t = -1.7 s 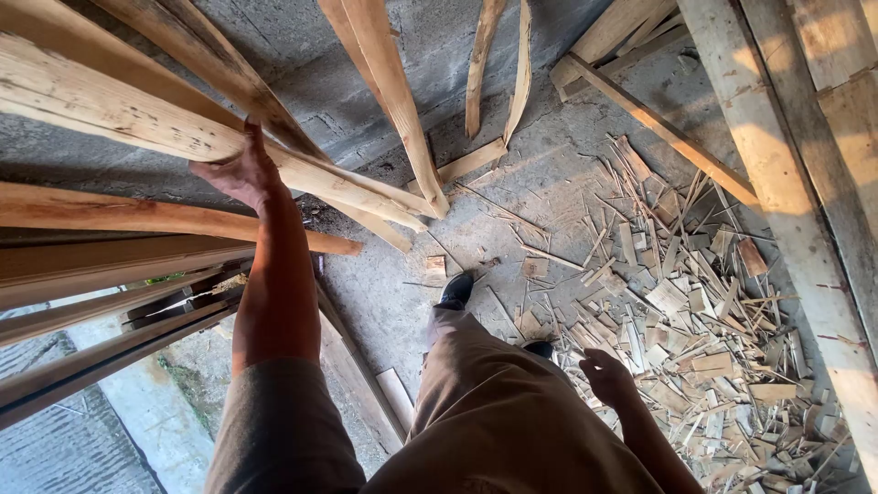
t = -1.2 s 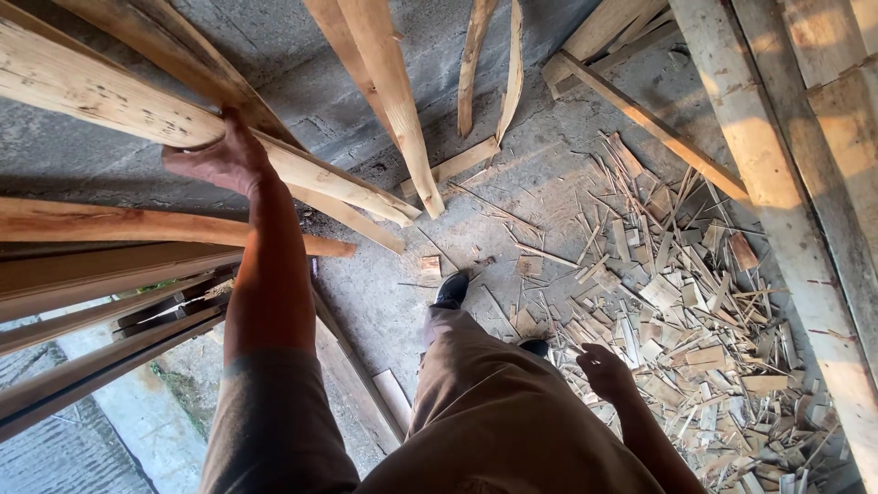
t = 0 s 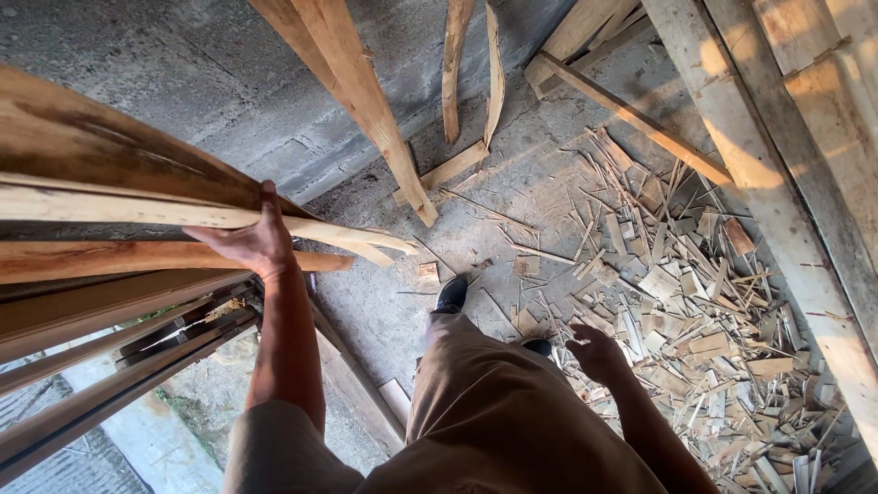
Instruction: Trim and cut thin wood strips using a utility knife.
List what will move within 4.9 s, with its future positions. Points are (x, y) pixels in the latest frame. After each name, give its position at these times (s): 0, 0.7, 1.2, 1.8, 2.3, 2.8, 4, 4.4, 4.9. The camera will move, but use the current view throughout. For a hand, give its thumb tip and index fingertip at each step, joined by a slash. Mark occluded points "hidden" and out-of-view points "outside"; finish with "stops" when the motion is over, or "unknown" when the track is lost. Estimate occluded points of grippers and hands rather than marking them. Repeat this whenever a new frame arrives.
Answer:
bundle of long wood strips: (206, 199) (603, 156) (838, 197) (838, 265) (847, 264) (853, 330) outside outside outside
short tapered wood strip: (368, 96) (368, 96) (368, 96) (394, 75) (432, 59) (354, 20) (452, 164) stops
left hand: (268, 185)/(188, 198) (621, 299)/(553, 234) (472, 139)/(449, 130) (398, 71)/(396, 90) (432, 68)/(425, 80) (364, 50)/(357, 52) (626, 490)/(636, 468) outside outside
right hand: (569, 343)/(574, 327) (530, 287)/(534, 258) (643, 280)/(650, 269) (671, 287)/(692, 277) (690, 274)/(720, 265) (742, 305)/(757, 305) outside outside outside

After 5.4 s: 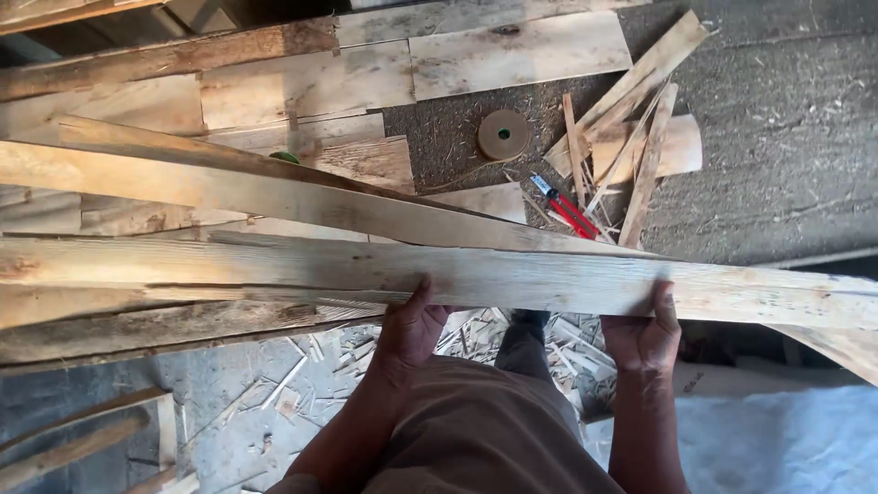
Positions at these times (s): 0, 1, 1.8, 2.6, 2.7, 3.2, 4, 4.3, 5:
bundle of long wood strips: (453, 268) (261, 182) (207, 144) (225, 150) (228, 152) (197, 141) (209, 152) (191, 155) (191, 155)
long pale wood strip: hidden hidden hidden hidden hidden hidden (216, 141) (230, 152) (206, 110)
left hand: (424, 281)/(422, 259) (200, 207)/(198, 193) (168, 152)/(179, 154) (188, 154)/(203, 162) (189, 160)/(199, 182) (217, 163)/(201, 115) (252, 170)/(233, 135) (238, 141)/(235, 129) (222, 104)/(228, 92)
right hand: (671, 285)/(653, 264) (504, 229)/(480, 227) (549, 238)/(538, 237) (534, 228)/(523, 228) (532, 227)/(522, 227) (520, 224)/(510, 224) (519, 235)/(511, 235) (510, 237)/(505, 236) (507, 238)/(502, 241)

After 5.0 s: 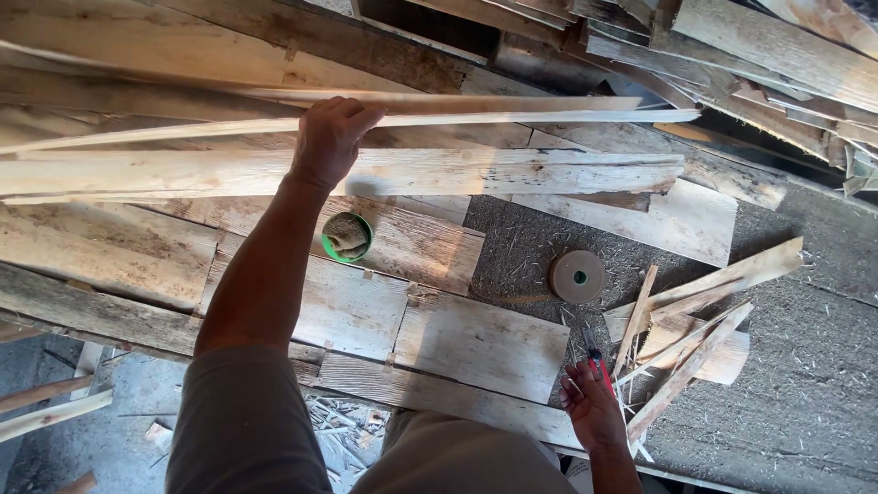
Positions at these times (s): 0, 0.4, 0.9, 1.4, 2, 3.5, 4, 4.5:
long pale wood strip: (343, 122) (388, 118) (424, 147) (518, 335) (620, 355) (613, 371) (603, 325) (593, 323)
pile of wood offcuts: (690, 332) (690, 332) (690, 332) (690, 332) (690, 332) (690, 332) (690, 332) (686, 361)
left hand: (364, 119)/(379, 112) (407, 108)/(434, 91) (560, 166)/(594, 157) (695, 398)/(710, 379) (657, 479)/(652, 467) (449, 341)/(440, 304) (411, 328)/(423, 306) (407, 336)/(420, 305)
right hand: (590, 373)/(580, 366) (594, 370)/(584, 361) (609, 358)/(611, 342) (610, 416)/(613, 363) (681, 416)/(676, 412) (691, 383)/(680, 377) (619, 394)/(669, 391) (666, 375)/(724, 374)

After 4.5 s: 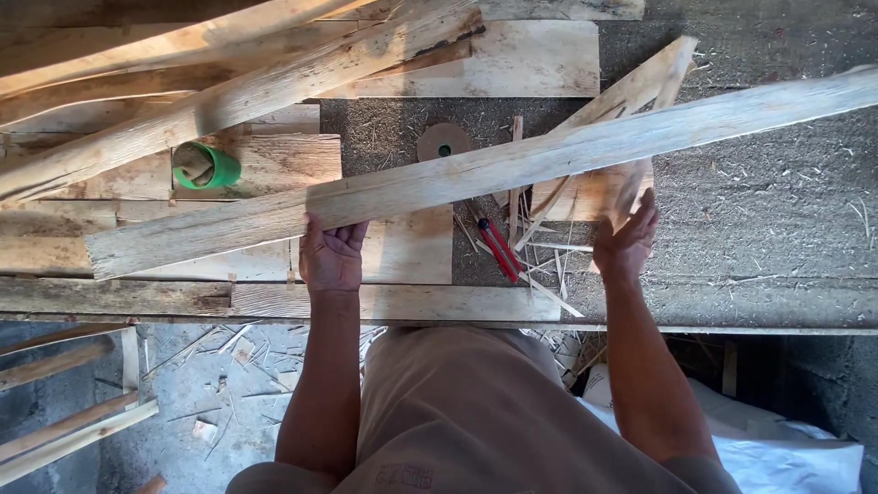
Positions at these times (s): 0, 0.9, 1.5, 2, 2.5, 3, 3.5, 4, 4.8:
long pale wood strip: (487, 169) (495, 161) (479, 155) (456, 154) (419, 135) (454, 151) (456, 157) (440, 179) (424, 249)
red utility knife: (498, 247) (512, 208) (582, 182) (582, 182) (582, 182) (563, 187) (570, 198) (649, 235) (537, 201)
pile of wood offcuts: (604, 185) (614, 170) stops
roll of brown tape: (444, 145) (444, 145) (444, 145) (415, 141) (432, 160) (446, 162) stops
left hand: (306, 217)/(324, 198) (297, 214)/(322, 198) (320, 211)/(333, 194) (339, 188)/(348, 182) (276, 199)/(296, 183) (283, 233)/(309, 217) (300, 242)/(315, 230) (310, 253)/(332, 228) (309, 322)/(343, 283)
right hand: (604, 215)/(653, 189) (540, 234)/(518, 218) (483, 191)/(469, 171) (438, 158)/(435, 151) (469, 169)/(456, 153) (563, 193)/(564, 183) (573, 197)/(572, 197) (666, 222)/(669, 209) (538, 203)/(532, 180)

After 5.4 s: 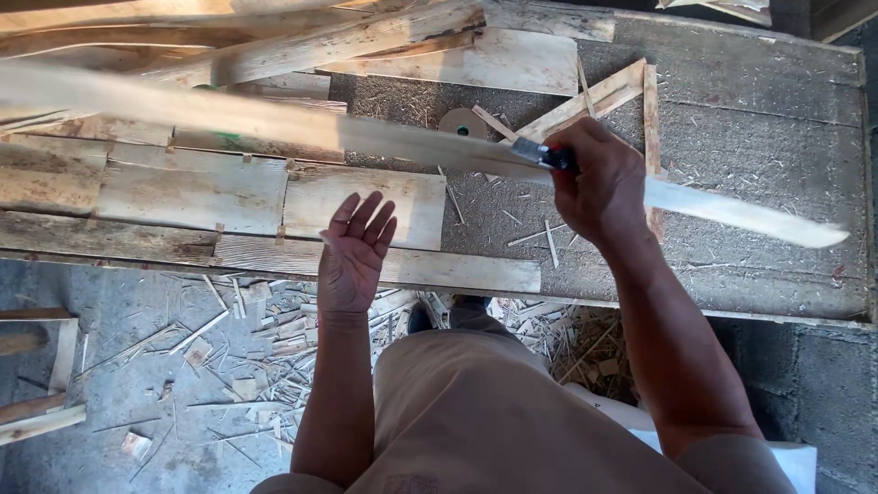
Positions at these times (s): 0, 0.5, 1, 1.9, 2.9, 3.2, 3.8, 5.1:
long pale wood strip: (412, 145) (663, 104) (821, 133) (656, 185) (492, 277) (487, 282) (447, 261) (343, 227)
red utility knife: (556, 158) (798, 131) outside (670, 251) (611, 299) (619, 304) (618, 304) (602, 296)
left hand: (316, 235)/(352, 195) (410, 264)/(416, 242) (455, 280)/(453, 253) (546, 289)/(527, 238) (451, 298)/(464, 265) (452, 298)/(467, 273) (424, 283)/(446, 232) (544, 268)/(555, 258)
right hand: (551, 157)/(550, 152) (748, 138)/(738, 138) outside (668, 210)/(684, 204) (605, 271)/(606, 274) (611, 277)/(611, 280) (612, 281)/(609, 275) (591, 290)/(599, 285)

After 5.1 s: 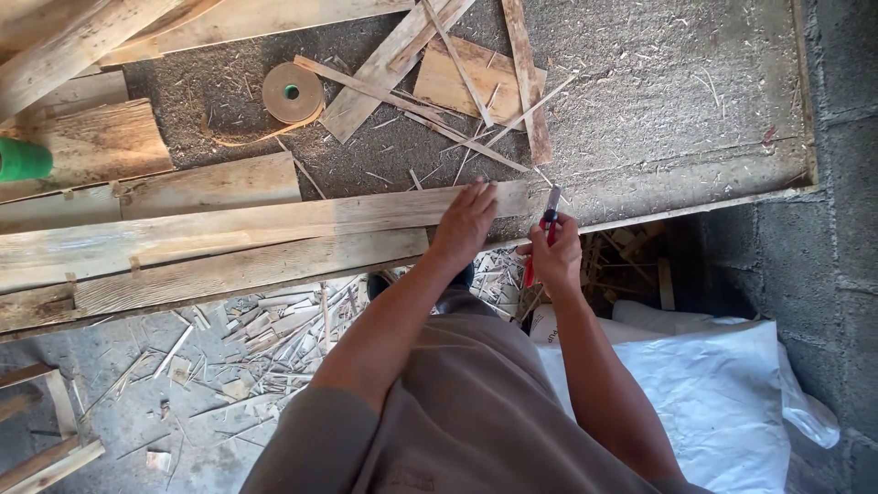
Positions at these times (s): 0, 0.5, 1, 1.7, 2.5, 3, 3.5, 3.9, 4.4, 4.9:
red utility knife: (546, 231) (521, 212) (512, 203) (509, 198) (510, 215) (511, 222) (510, 226) (515, 234) (506, 201) (504, 197)
left hand: (482, 213)/(493, 199) (492, 205)/(498, 182) (493, 206)/(498, 185) (489, 203)/(497, 175) (498, 198)/(493, 192) stops
right hand: (534, 226)/(545, 218) (525, 230)/(530, 199) (521, 225)/(522, 193) (525, 229)/(517, 190) (527, 246)/(516, 210) (523, 250)/(516, 217) (523, 259)/(517, 222) (527, 263)/(524, 231) (518, 226)/(515, 193) (508, 226)/(510, 189)

